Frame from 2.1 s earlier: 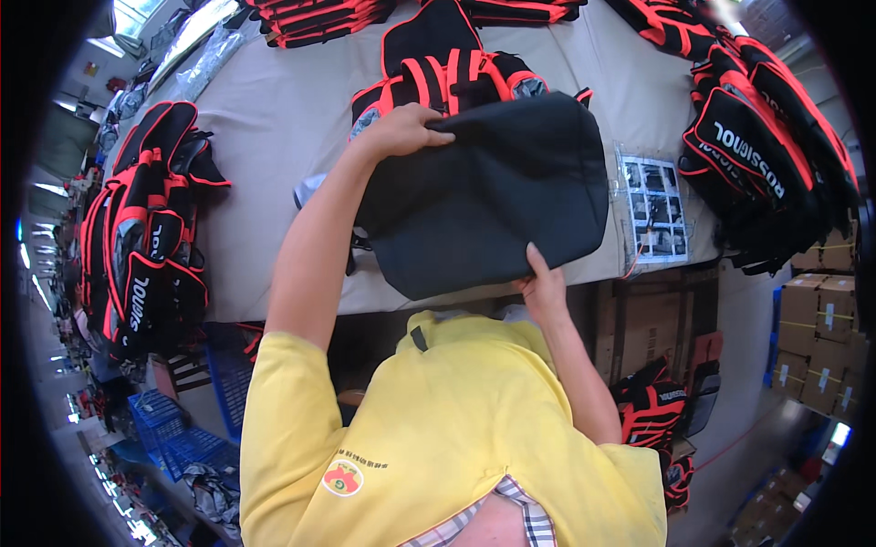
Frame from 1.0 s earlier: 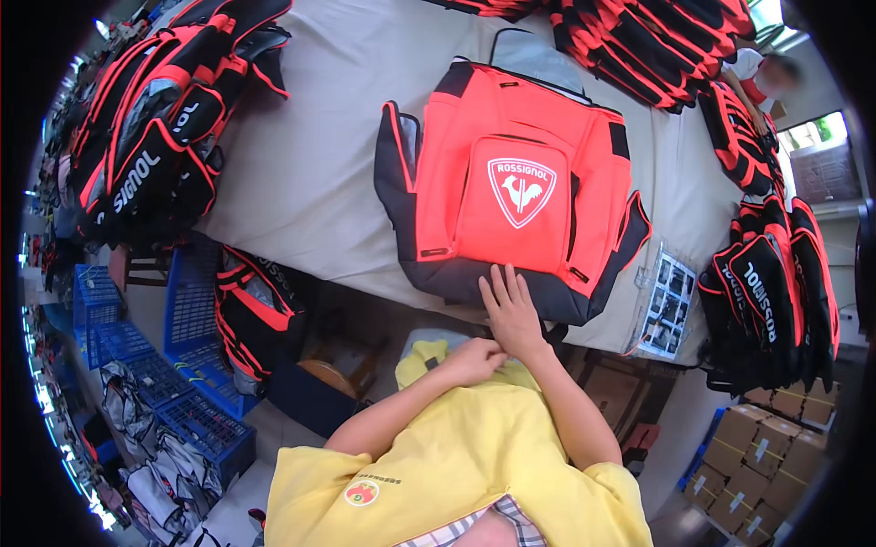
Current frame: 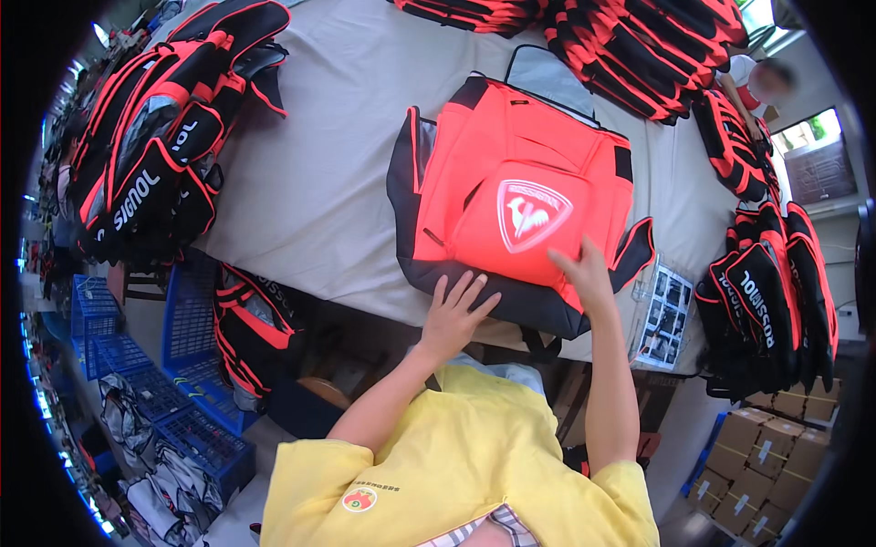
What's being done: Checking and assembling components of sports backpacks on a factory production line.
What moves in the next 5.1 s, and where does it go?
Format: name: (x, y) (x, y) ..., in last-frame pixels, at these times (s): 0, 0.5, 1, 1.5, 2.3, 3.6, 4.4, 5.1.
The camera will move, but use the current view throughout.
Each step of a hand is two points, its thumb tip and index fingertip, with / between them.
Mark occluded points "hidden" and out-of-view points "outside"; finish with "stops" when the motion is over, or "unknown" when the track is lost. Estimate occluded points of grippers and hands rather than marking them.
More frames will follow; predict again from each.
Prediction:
red and black Rossignol backpack: (520, 205) (515, 227) (524, 232) (527, 213) (518, 204) (533, 194) (527, 199) (527, 196)
left hand: (483, 318)/(496, 296) (471, 332)/(482, 304) (434, 275)/(448, 268) (501, 302)/(514, 283) (509, 319)/(517, 294) (537, 193)/(531, 175) (537, 188)/(531, 180) (535, 189)/(539, 164)
right hand: (554, 250)/(563, 239) (538, 346)/(533, 328) (537, 347)/(532, 331) (554, 260)/(550, 233) (516, 206)/(515, 212) (514, 337)/(515, 320) (518, 248)/(518, 249) (582, 181)/(608, 179)

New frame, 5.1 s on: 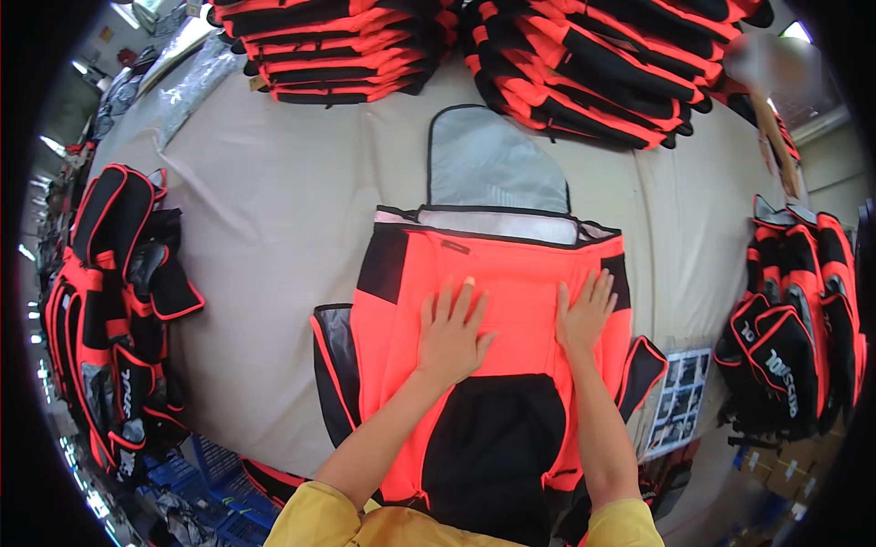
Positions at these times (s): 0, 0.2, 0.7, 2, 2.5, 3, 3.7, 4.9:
red and black Rossignol backpack: (490, 349) (490, 349) (488, 352) (475, 366) (484, 360) (497, 372) (503, 379) (520, 391)
left hand: (498, 339)/(497, 302) (487, 331)/(478, 295) (481, 331)/(472, 295) (500, 317)/(504, 303) (546, 434)/(538, 419) (548, 439)/(544, 430) (501, 400)/(488, 392) (539, 272)/(533, 271)
right hand: (562, 286)/(597, 270) (540, 281)/(555, 265) (588, 259)/(590, 256) (509, 386)/(530, 376) (529, 457)/(544, 435) (493, 268)/(513, 261) (579, 379)/(595, 344) (536, 437)/(568, 405)

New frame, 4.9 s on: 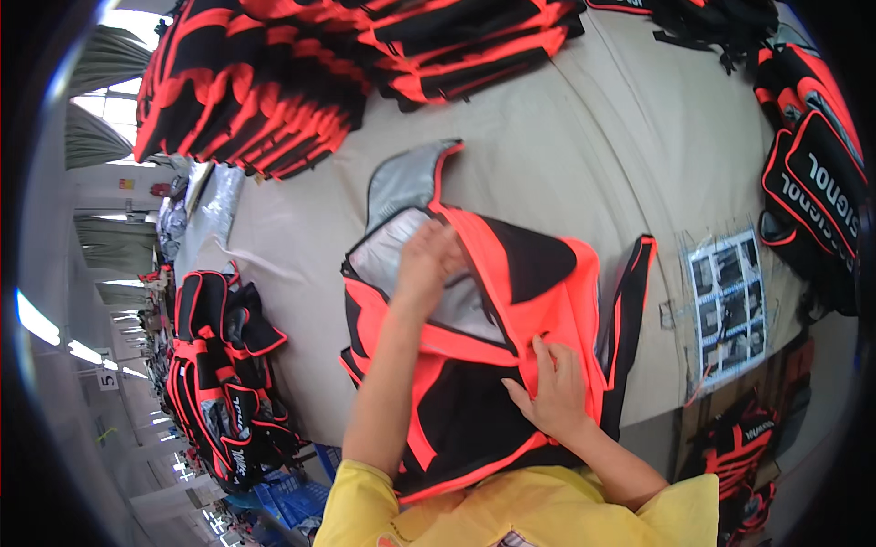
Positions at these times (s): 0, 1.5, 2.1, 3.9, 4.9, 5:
red and black Rossignol backpack: (479, 335) (481, 328) (484, 332) (728, 309) hidden hidden
left hand: (450, 227)/(448, 228) (468, 405)/(446, 378) (502, 368)/(484, 340) (578, 460)/(616, 420) outside unknown
right hand: (514, 379)/(532, 341) (530, 360)/(535, 351) (607, 334)/(595, 321) unknown

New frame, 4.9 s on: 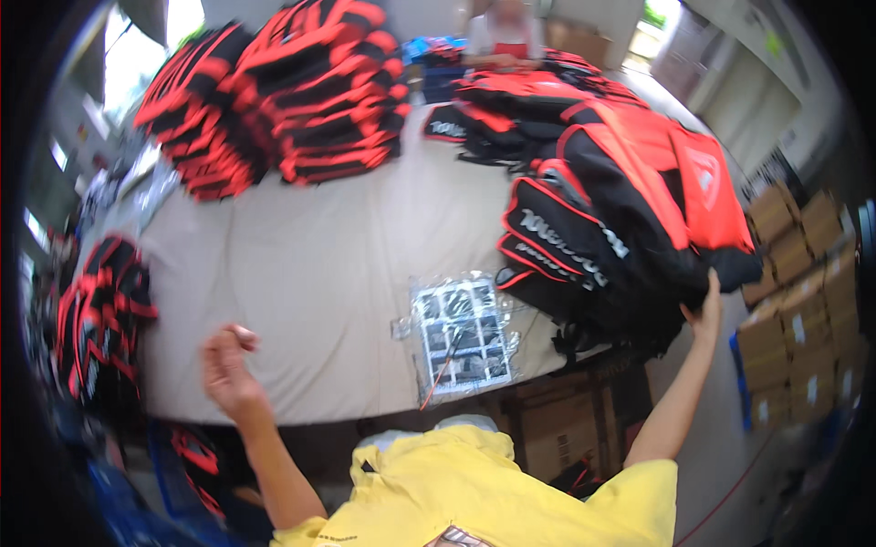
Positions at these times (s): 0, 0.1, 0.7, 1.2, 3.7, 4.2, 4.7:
red and black Rossignol backpack: (664, 198) (663, 197) (269, 302) stops
dark-framed eyeglasses: hidden hidden hidden (134, 409) (217, 368) (205, 377) (174, 467)
left hand: (230, 341)/(243, 334) (150, 490)/(144, 434) unknown
right hand: (717, 279)/(705, 287) (719, 276)/(731, 283) unknown

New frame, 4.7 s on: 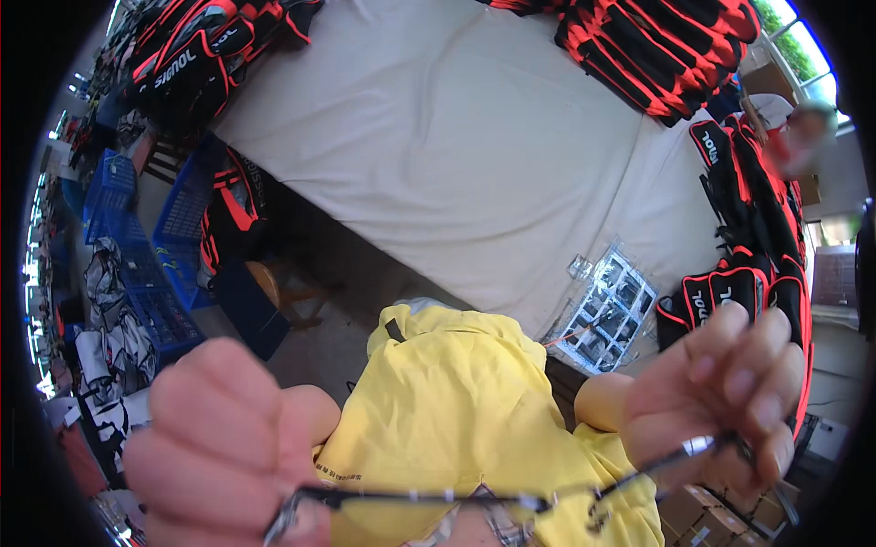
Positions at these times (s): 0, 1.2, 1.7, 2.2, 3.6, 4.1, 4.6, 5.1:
wooden chair with dark blue padded back: (255, 306) (279, 309) (275, 297) (320, 316) (281, 344) stops
red and black Rossignol backpack: (230, 216) (230, 216) (230, 216) (230, 216) (219, 213) (112, 223) (395, 163) (428, 150)
left hand: outside (272, 353)/(294, 354) (275, 326)/(285, 325) (328, 352)/(337, 348) (226, 251)/(235, 248) (53, 224)/(62, 212) (318, 206)/(331, 230) (320, 193)/(304, 152)
right hand: (715, 528)/(761, 496) (415, 327)/(413, 301) (446, 304)/(451, 282) (499, 324)/(503, 298) (457, 253)/(471, 236) (463, 279)/(481, 254) (531, 295)/(558, 276) (477, 282)/(516, 234)

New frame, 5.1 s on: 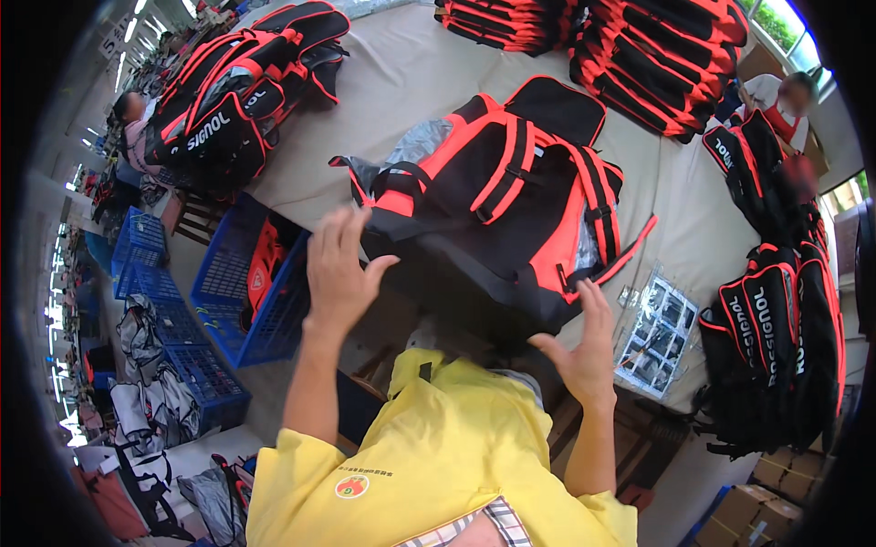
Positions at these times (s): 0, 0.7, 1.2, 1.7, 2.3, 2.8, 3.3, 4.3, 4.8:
red and black Rossignol backpack: (500, 212) (517, 205) (515, 202) (515, 202) (505, 200) (526, 234) (512, 231) (496, 210) (506, 211)
left hand: (399, 258)/(383, 220) (408, 263)/(426, 250) (407, 266)/(426, 252) (424, 213)/(426, 191) (430, 147)/(429, 155) (443, 207)/(440, 190) (395, 260)/(397, 233) (367, 237)/(371, 233) (272, 170)/(271, 165)
right hand: (552, 327)/(585, 280) (513, 342)/(530, 297) (469, 216)/(495, 186) (465, 233)/(488, 209) (469, 204)/(493, 190) (494, 152)/(498, 134) (487, 130)/(506, 111) (411, 227)/(431, 220) (423, 227)/(431, 228)

